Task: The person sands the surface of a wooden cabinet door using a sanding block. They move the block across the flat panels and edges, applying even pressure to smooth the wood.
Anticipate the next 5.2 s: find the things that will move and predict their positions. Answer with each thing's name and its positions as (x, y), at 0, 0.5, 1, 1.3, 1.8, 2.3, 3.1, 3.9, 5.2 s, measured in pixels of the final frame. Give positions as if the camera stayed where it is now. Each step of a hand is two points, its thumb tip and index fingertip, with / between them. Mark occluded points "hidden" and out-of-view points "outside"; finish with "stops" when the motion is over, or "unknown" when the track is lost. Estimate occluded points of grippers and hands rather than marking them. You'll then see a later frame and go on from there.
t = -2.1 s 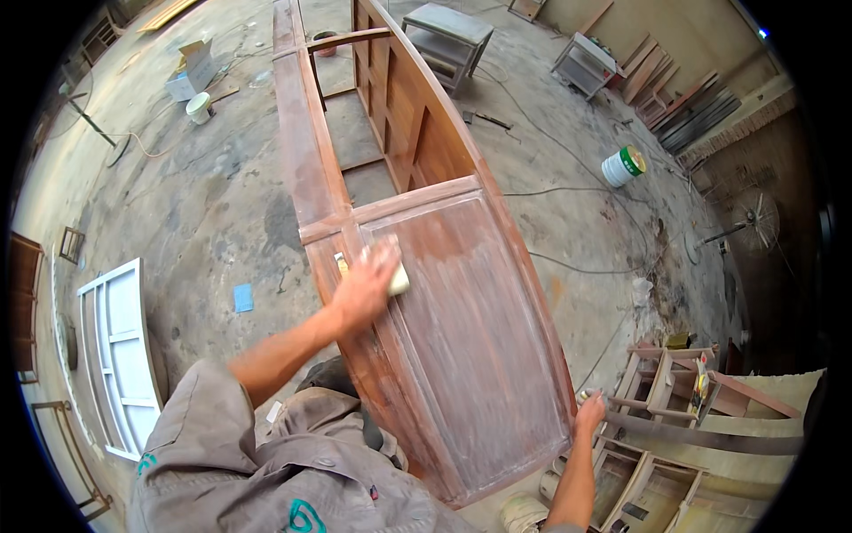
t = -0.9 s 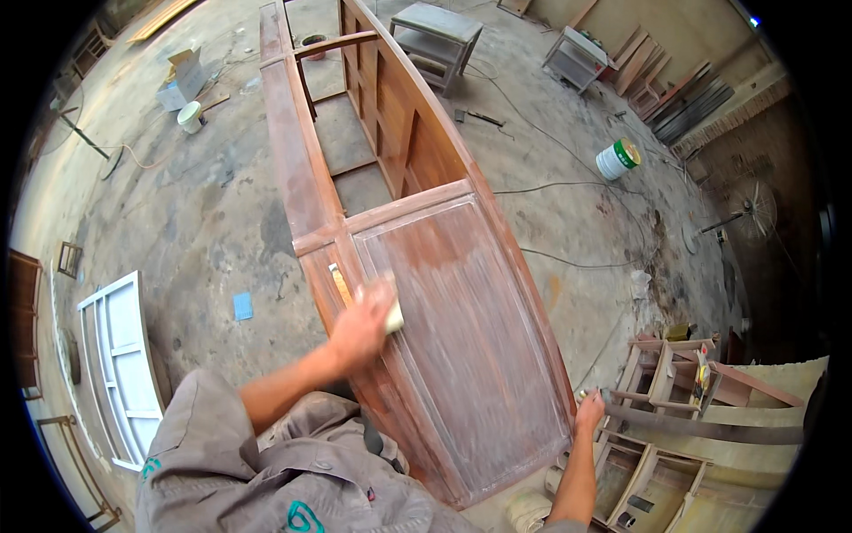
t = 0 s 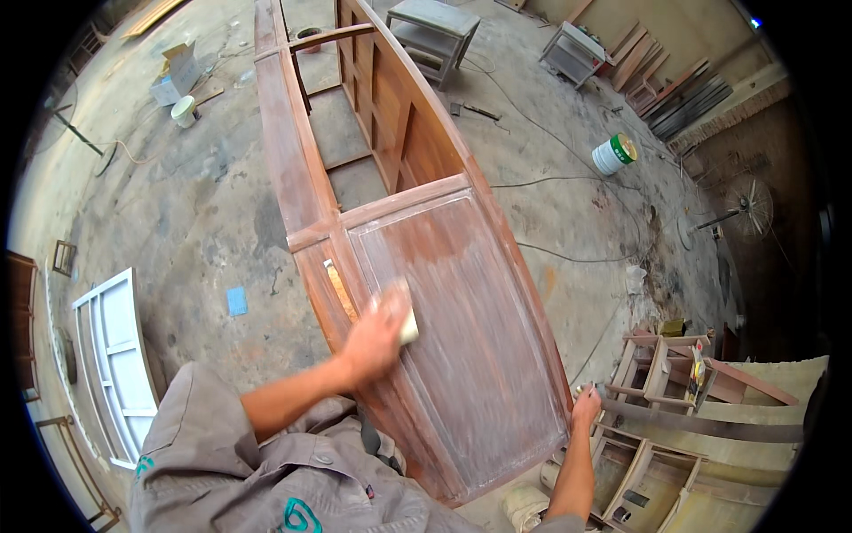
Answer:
yellow sanding block with sandpaper: (405, 322) (384, 246) (420, 314) (427, 313) (413, 239) (434, 298) (434, 249) (454, 278) (469, 232)
left hand: (393, 329)/(408, 297) (379, 259)/(387, 224) (412, 327)/(426, 295) (418, 317)/(427, 284) (406, 260)/(414, 227) (425, 299)/(434, 267) (429, 269)/(435, 237) (447, 284)/(455, 251) (464, 250)/(468, 221)

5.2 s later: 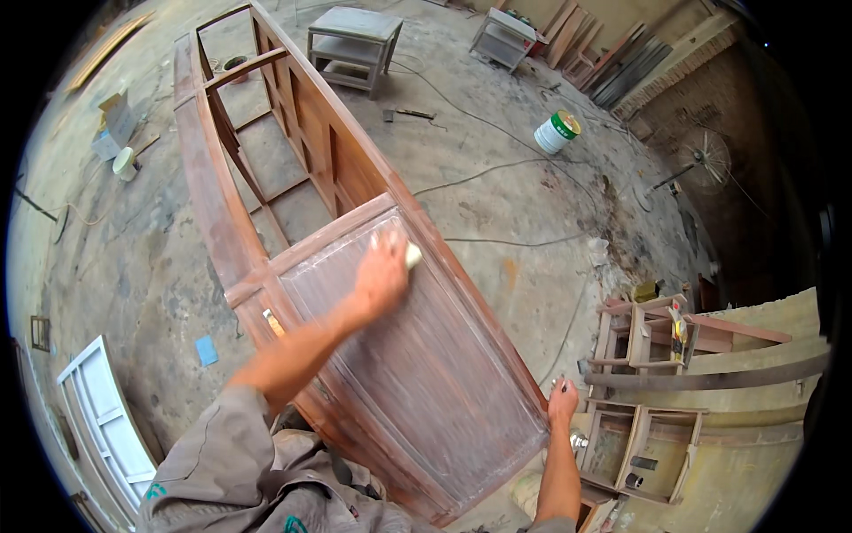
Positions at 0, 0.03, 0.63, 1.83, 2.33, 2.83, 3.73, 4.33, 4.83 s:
yellow sanding block with sandpaper: (407, 252) (399, 237) (407, 247) (434, 304) (397, 244) (420, 310) (407, 295) (370, 262) (357, 276)
left hand: (405, 271)/(405, 241) (400, 258)/(398, 227) (401, 259)/(400, 228) (420, 302)/(424, 272) (396, 270)/(391, 238) (405, 308)/(408, 275) (401, 313)/(403, 279) (373, 288)/(369, 253) (356, 289)/(356, 258)

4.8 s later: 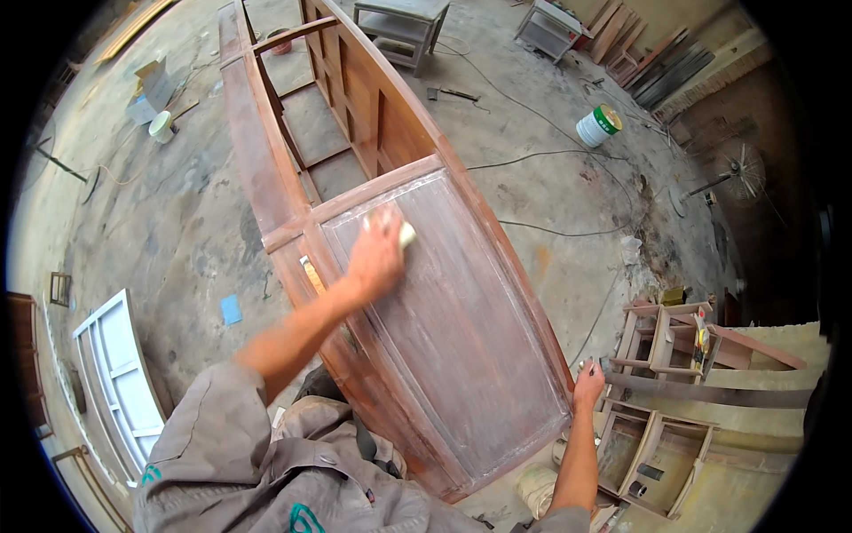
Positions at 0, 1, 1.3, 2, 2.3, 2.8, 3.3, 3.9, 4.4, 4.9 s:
yellow sanding block with sandpaper: (401, 233) (375, 215) (391, 201) (388, 212) (316, 252) (337, 232) (283, 260) (291, 260) (275, 270) (302, 238)
left hand: (398, 246)/(402, 215) (364, 229)/(368, 197) (392, 211)/(395, 181) (388, 222)/(392, 192) (321, 263)/(322, 229) (325, 253)/(326, 222) (292, 272)/(293, 239) (293, 272)/(300, 240) (276, 280)/(283, 251) (302, 256)/(303, 230)

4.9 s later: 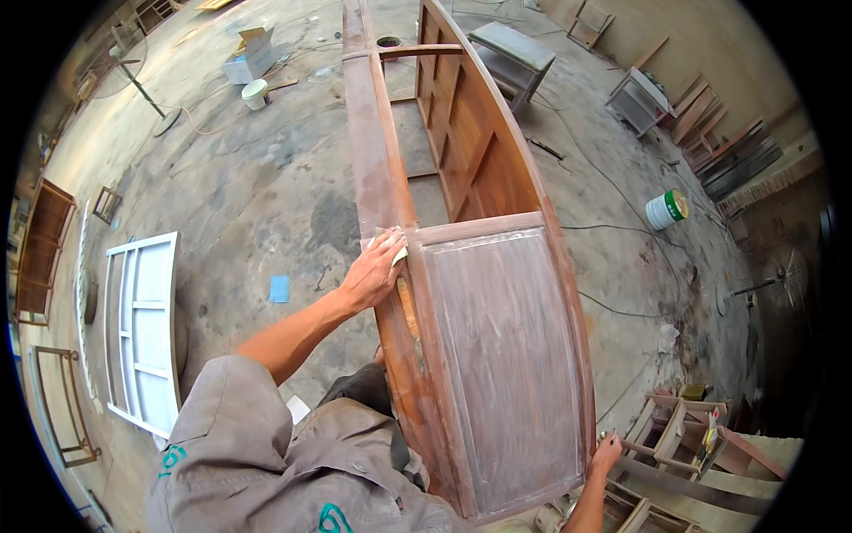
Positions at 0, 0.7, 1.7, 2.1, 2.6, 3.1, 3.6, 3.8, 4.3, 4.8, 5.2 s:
yellow sanding block with sandpaper: (395, 251) (413, 276) (422, 294) (453, 382) (446, 276) (466, 331) (475, 272) (481, 292) (500, 311) (508, 263) (523, 284)
left hand: (390, 267)/(398, 243) (403, 300)/(420, 270) (412, 316)/(429, 286) (439, 380)/(463, 355) (441, 295)/(451, 265) (457, 330)/(468, 300) (468, 297)/(480, 266) (473, 300)/(484, 270) (490, 318)/(500, 287) (503, 293)/(512, 264) (515, 304)/(523, 273)

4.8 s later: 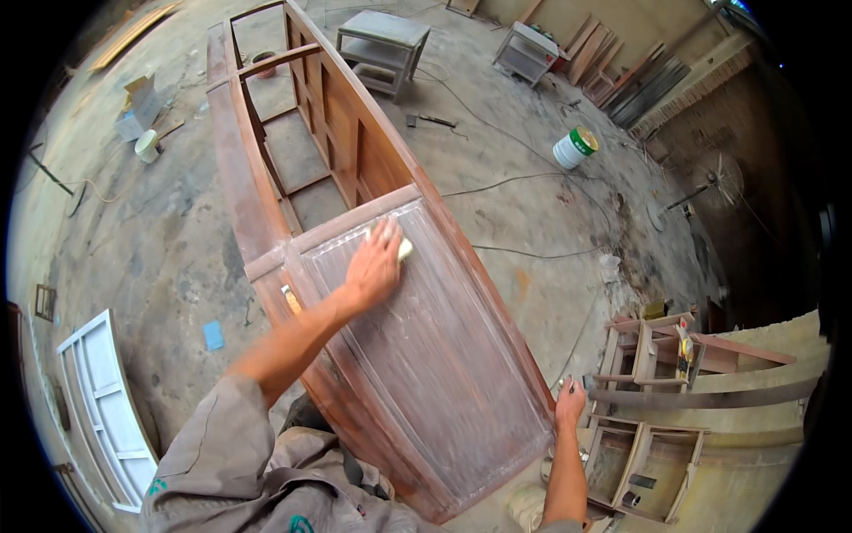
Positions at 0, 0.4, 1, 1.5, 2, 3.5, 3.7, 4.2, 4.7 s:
yellow sanding block with sandpaper: (401, 247) (424, 263) (430, 249) (447, 283) (485, 386) (470, 483) (442, 451) (461, 469) (443, 452)
cigarette: (571, 385) (571, 389) (572, 391) (569, 390) (574, 390) hidden hidden (360, 519) (368, 384)
left hand: (404, 277)/(405, 246) (421, 285)/(420, 252) (422, 268)/(435, 242) (440, 311)/(447, 290) (468, 388)/(492, 368) outside (194, 505)/outside (270, 500)/(328, 515) (302, 389)/(355, 400)
right hand: (569, 381)/(565, 389) (568, 383)/(565, 390) (568, 381)/(565, 389) (566, 381)/(565, 387) (569, 381)/(573, 379) (439, 458)/(463, 466) (426, 451)/(452, 457) (429, 450)/(457, 457) (423, 448)/(451, 452)

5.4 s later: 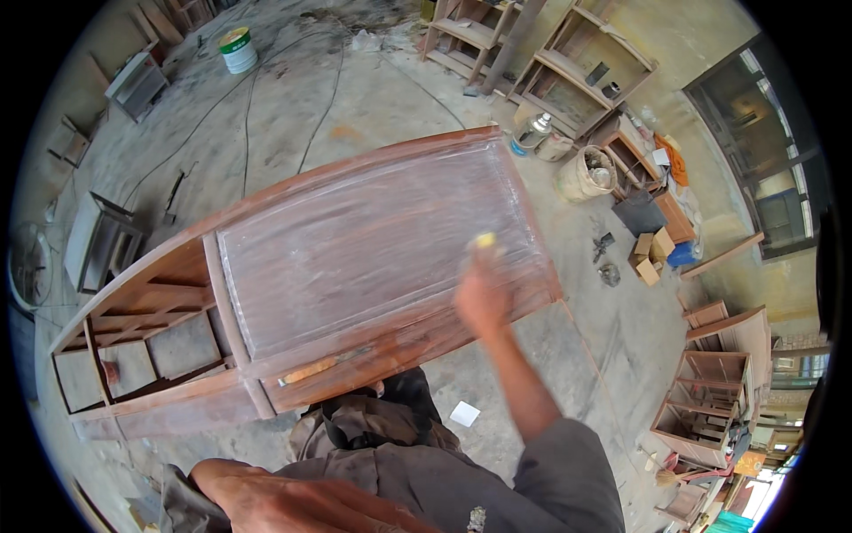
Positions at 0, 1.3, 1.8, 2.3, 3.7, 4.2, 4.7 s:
yellow sanding block with sandpaper: (485, 245) (520, 202) (484, 212) (511, 203) (518, 201) (464, 208) (472, 193)
cigarette: hidden (292, 437) (311, 445) hidden hidden hidden hidden
left hand: outside (298, 442)/(298, 437) (315, 445)/(312, 440) (321, 460)/(307, 456) (228, 366)/(221, 358) (204, 335)/(200, 326) (212, 266)/(200, 257)
right hand: (469, 272)/(481, 245) (505, 225)/(510, 206) (482, 232)/(484, 210) (495, 223)/(499, 203) (493, 233)/(497, 221) (445, 231)/(457, 206) (450, 221)/(462, 196)

